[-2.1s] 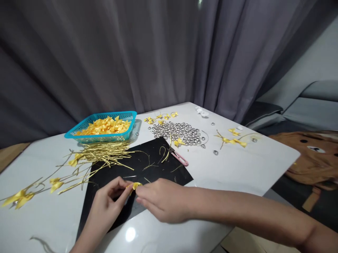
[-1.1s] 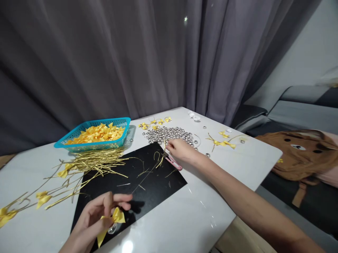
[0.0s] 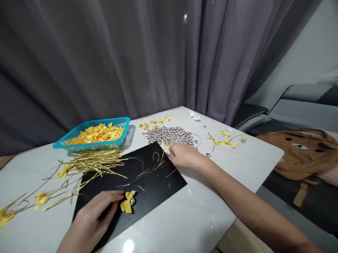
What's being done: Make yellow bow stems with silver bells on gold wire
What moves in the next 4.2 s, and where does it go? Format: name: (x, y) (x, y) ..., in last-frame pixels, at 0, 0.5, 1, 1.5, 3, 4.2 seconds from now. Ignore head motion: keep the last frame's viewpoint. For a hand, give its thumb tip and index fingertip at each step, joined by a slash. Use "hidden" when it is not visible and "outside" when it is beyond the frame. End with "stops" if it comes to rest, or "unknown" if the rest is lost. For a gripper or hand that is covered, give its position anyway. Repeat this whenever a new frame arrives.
yellow ribbon bow with silver bell: (128, 202) (121, 195) (120, 191) (120, 194) (122, 196) (124, 205)
pink thread snips: (170, 150) (166, 143) (163, 156) (136, 192) (136, 190) (136, 198)
left hand: (117, 203)/(122, 200) (113, 202)/(117, 197) (114, 197)/(116, 194) (115, 199)/(114, 198) (120, 194)/(118, 199) (120, 195)/(120, 199)
right hand: (173, 157)/(173, 158) (171, 142)/(172, 145) (149, 158)/(160, 163) (135, 201)/(145, 194) (133, 198)/(145, 194) (128, 202)/(146, 204)

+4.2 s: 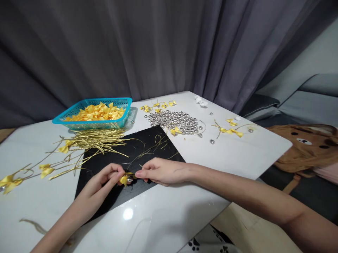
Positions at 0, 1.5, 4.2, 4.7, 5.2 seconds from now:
yellow ribbon bow with silver bell: (126, 180) (126, 180) (139, 162) stops
pink thread snips: (138, 174) (142, 175) (161, 144) (161, 144) (167, 149)
thin gold thread: hidden hidden hidden (104, 167) (118, 189)
right hand: (130, 177)/(148, 181) (134, 179)/(144, 183) (158, 146)/(164, 147) (156, 147)/(164, 143) (120, 224)/(110, 202)

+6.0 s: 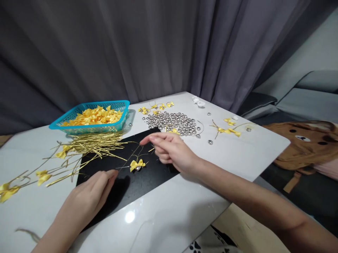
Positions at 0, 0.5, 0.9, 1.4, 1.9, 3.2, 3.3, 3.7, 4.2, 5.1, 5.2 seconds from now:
gold wire strand: hidden hidden hidden (81, 140) (76, 147) (148, 168) (159, 157) (151, 143) (149, 144) (162, 132) (162, 139)
left hand: (112, 180)/(113, 177) (93, 158)/(93, 155) (91, 138)/(89, 139) (82, 137)/(82, 135) (83, 144)/(79, 149) (151, 155)/(150, 159) (151, 156)/(151, 159) (152, 152)/(148, 161) (150, 152)/(147, 154) (144, 158)/(144, 145) (132, 152)/(140, 142)

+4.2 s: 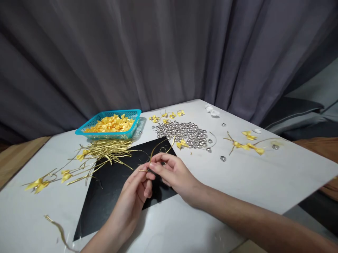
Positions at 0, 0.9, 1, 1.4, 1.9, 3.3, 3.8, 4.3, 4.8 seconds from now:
gold wire strand: (151, 158) (164, 148) (164, 154) (173, 155) (182, 152) (172, 155) (152, 175) (153, 162) (151, 164)
left hand: (150, 168)/(150, 167) (145, 173)/(148, 157) (134, 165)/(145, 154) (157, 189)/(165, 166) (158, 194)/(165, 167) (166, 196)/(175, 195) (161, 178)/(167, 193) (155, 177)/(154, 183) (150, 175)/(145, 170)
right hand: (149, 162)/(151, 164) (164, 144)/(166, 148) (165, 146)/(167, 149) (170, 148)/(170, 151) (170, 146)/(174, 149) (164, 151)/(173, 161) (149, 170)/(147, 179) (150, 166)/(153, 169) (149, 164)/(150, 169)

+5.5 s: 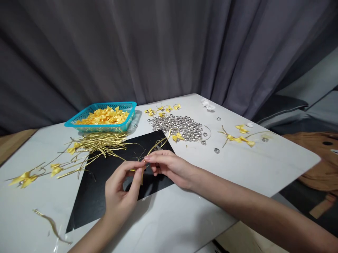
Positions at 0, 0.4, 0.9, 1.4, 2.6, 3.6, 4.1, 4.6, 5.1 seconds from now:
left hand: (139, 170)/(144, 166) (144, 168)/(147, 165) (138, 153)/(139, 153) (128, 154)/(130, 152) (138, 158)/(128, 168) (145, 159)/(144, 173) (146, 161)/(145, 175) (144, 158)/(142, 173) (142, 159)/(139, 174)
right hand: (144, 159)/(146, 163) (145, 159)/(145, 163) (149, 150)/(145, 148) (150, 147)/(143, 152) (151, 148)/(152, 159) (147, 162)/(154, 172) (144, 167)/(155, 171) (144, 159)/(150, 169) (143, 160)/(146, 163)

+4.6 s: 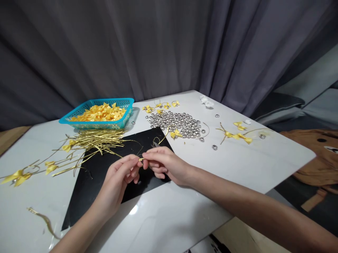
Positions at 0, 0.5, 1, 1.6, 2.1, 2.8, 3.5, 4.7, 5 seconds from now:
yellow ribbon bow with silver bell: (140, 165) (140, 165) (140, 165) (140, 165) (140, 165) (140, 165) (137, 165) (144, 158) (143, 158)
gold wire strand: (142, 160) (140, 157) (140, 157) (141, 159) (139, 158) (123, 144) (123, 143) (94, 184) (94, 184)
left hand: (141, 155)/(138, 170) (139, 156)/(135, 171) (141, 157)/(140, 166) (143, 160)/(141, 163) (140, 158)/(140, 163) (121, 154)/(123, 156) (120, 155)/(123, 152) (119, 243)/(124, 205) (117, 246)/(124, 211)
right hand: (141, 156)/(147, 166) (140, 157)/(143, 160) (138, 159)/(141, 159) (141, 160)/(145, 161) (141, 159)/(144, 161) (147, 142)/(150, 144) (139, 170)/(135, 163) (142, 164)/(141, 164) (142, 166)/(142, 165)

